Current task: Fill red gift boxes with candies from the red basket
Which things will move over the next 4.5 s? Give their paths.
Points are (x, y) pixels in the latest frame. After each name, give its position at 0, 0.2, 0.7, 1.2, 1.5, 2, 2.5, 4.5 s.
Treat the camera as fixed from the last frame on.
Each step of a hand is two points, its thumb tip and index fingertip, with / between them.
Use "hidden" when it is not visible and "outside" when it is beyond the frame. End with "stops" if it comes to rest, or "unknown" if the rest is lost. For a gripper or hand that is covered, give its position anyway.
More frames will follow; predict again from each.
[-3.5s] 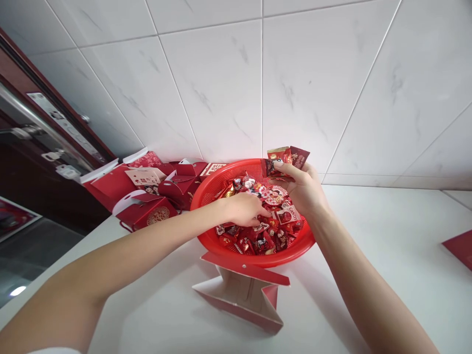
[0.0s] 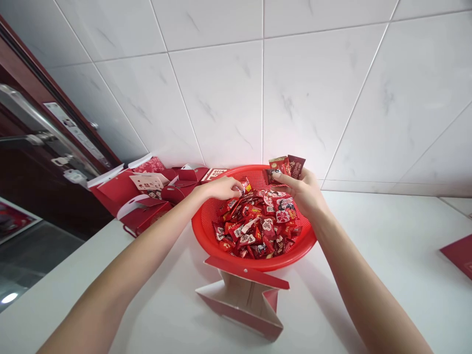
red gift box with oval window: (243, 298) (243, 298) (243, 298) (243, 298) (243, 298) (243, 298) (243, 298) (240, 318)
bunch of red wrapped candies: (285, 169) (284, 169) (281, 172) (303, 204) (307, 206) (305, 209) (317, 212) hidden
left hand: (240, 194)/(243, 194) (243, 202)/(251, 200) (243, 227)/(247, 226) unknown
right hand: (273, 172)/(274, 165) (272, 174)/(272, 166) (267, 182)/(269, 168) (289, 213)/(287, 199) (290, 213)/(293, 204) (290, 218)/(291, 202) (299, 235)/(286, 206) unknown

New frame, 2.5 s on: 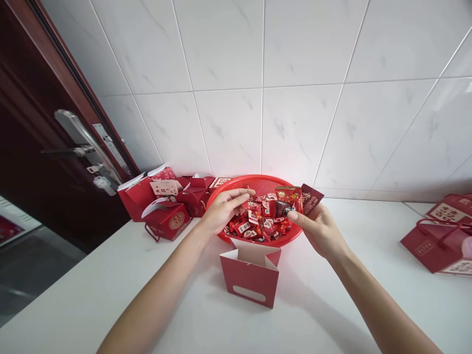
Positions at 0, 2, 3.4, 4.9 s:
red gift box with oval window: (251, 275) (247, 286) (262, 268) (267, 302)
bunch of red wrapped candies: (297, 200) (266, 296) (262, 265) (265, 247)
left hand: (253, 197)/(254, 194) (265, 312)/(275, 291) (266, 295)/(274, 249) (262, 262)/(260, 257)
right hand: (287, 211)/(279, 198) (263, 338)/(238, 289) (267, 273)/(255, 258) (268, 261)/(280, 258)

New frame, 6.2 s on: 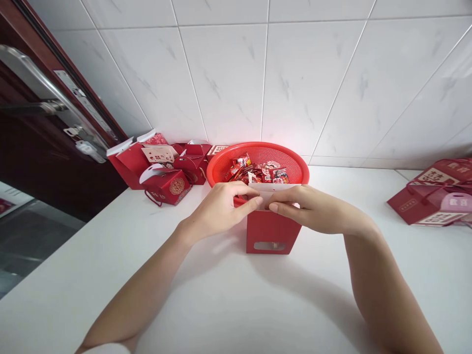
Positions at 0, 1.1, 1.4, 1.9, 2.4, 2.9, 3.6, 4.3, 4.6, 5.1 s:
red gift box with oval window: (271, 222) (264, 204) (265, 193) (262, 201) (267, 211) (271, 218) (268, 210) (263, 210) (263, 209) (262, 213)
left hand: (262, 198)/(264, 199) (246, 171)/(241, 152) (246, 168)/(236, 147) (254, 177)/(255, 167) (256, 182)/(250, 165) (259, 189)/(253, 178) (256, 176)/(258, 180) (250, 174)/(250, 169) (251, 174)/(254, 172) (252, 174)/(255, 170)
right hand: (270, 207)/(260, 217) (285, 184)/(286, 194) (288, 174)/(294, 188) (282, 186)/(287, 195) (288, 180)/(273, 161) (289, 184)/(281, 179) (283, 181)/(273, 173) (279, 182)/(271, 179) (279, 180)/(271, 179) (282, 183)/(273, 181)

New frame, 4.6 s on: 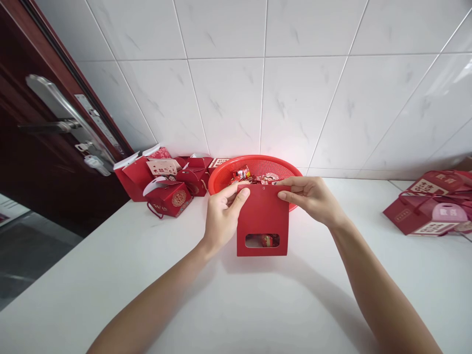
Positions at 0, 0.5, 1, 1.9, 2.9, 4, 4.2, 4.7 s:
red gift box with oval window: (263, 220) (261, 224) (318, 216) (398, 208) (402, 208) stops
small red gift box with cord handles: (168, 198) (168, 198) (168, 198) (168, 198) (168, 198) (183, 231) (205, 262) (251, 261)
left hand: (252, 188)/(254, 185) (252, 187)/(255, 183) (266, 198)/(259, 181) (305, 293)/(314, 301) (188, 193)/(191, 191) (173, 211)/(175, 198) (199, 226)/(204, 216) (242, 232)/(251, 209)
right hand: (277, 192)/(270, 191) (280, 196)/(272, 193) (339, 189)/(333, 194) (420, 199)/(427, 195) outside outside (247, 314)/(226, 299) (263, 264)/(257, 238)

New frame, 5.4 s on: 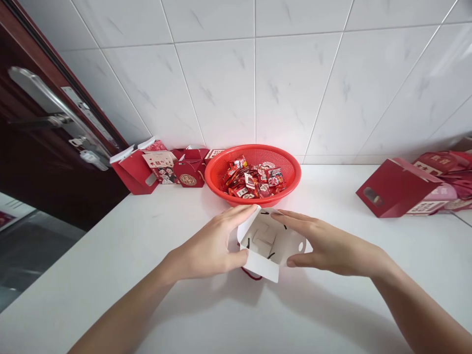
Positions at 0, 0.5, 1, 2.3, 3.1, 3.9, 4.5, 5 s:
small red gift box with cord handles: (265, 244) (262, 251) (261, 259) (267, 244) stops
left hand: (246, 249)/(260, 204) (241, 265)/(256, 212) (247, 283)/(254, 226) (251, 228)/(253, 207) (249, 200)/(267, 184) (256, 167)/(258, 170) (253, 168)/(262, 167) (256, 169)/(263, 169)
right hand: (285, 260)/(263, 215) (284, 271)/(258, 206) (296, 268)/(260, 211) (282, 218)/(284, 225) (283, 212)/(282, 218) (284, 205)/(283, 211) stops

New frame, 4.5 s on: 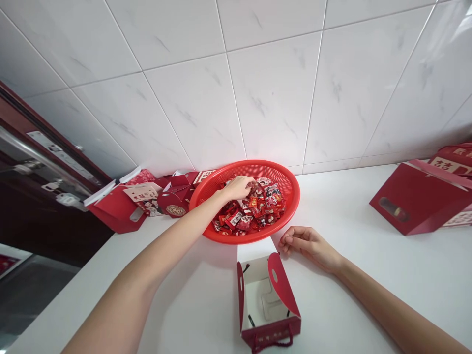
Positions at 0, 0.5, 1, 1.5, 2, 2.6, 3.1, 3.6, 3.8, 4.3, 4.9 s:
dark red candy with white label: hidden (252, 187) (260, 191) (271, 193) (279, 187) (272, 185) stops
left hand: (248, 188)/(257, 185) (249, 190)/(258, 188) (253, 196)/(263, 190) (266, 203)/(269, 179) (232, 197)/(240, 194) (218, 192)/(229, 192) (241, 199)/(243, 194) (250, 184)/(241, 185) (250, 178)/(241, 183) unknown
right hand: (285, 238)/(285, 244) (286, 238)/(286, 244) (293, 234)/(291, 241) (261, 194)/(265, 194) (271, 188)/(272, 189) (262, 187)/(265, 187) (262, 187)/(268, 191) (264, 186)/(267, 188) (263, 186)/(267, 189) (263, 187)/(266, 189) (261, 189)/(268, 193)

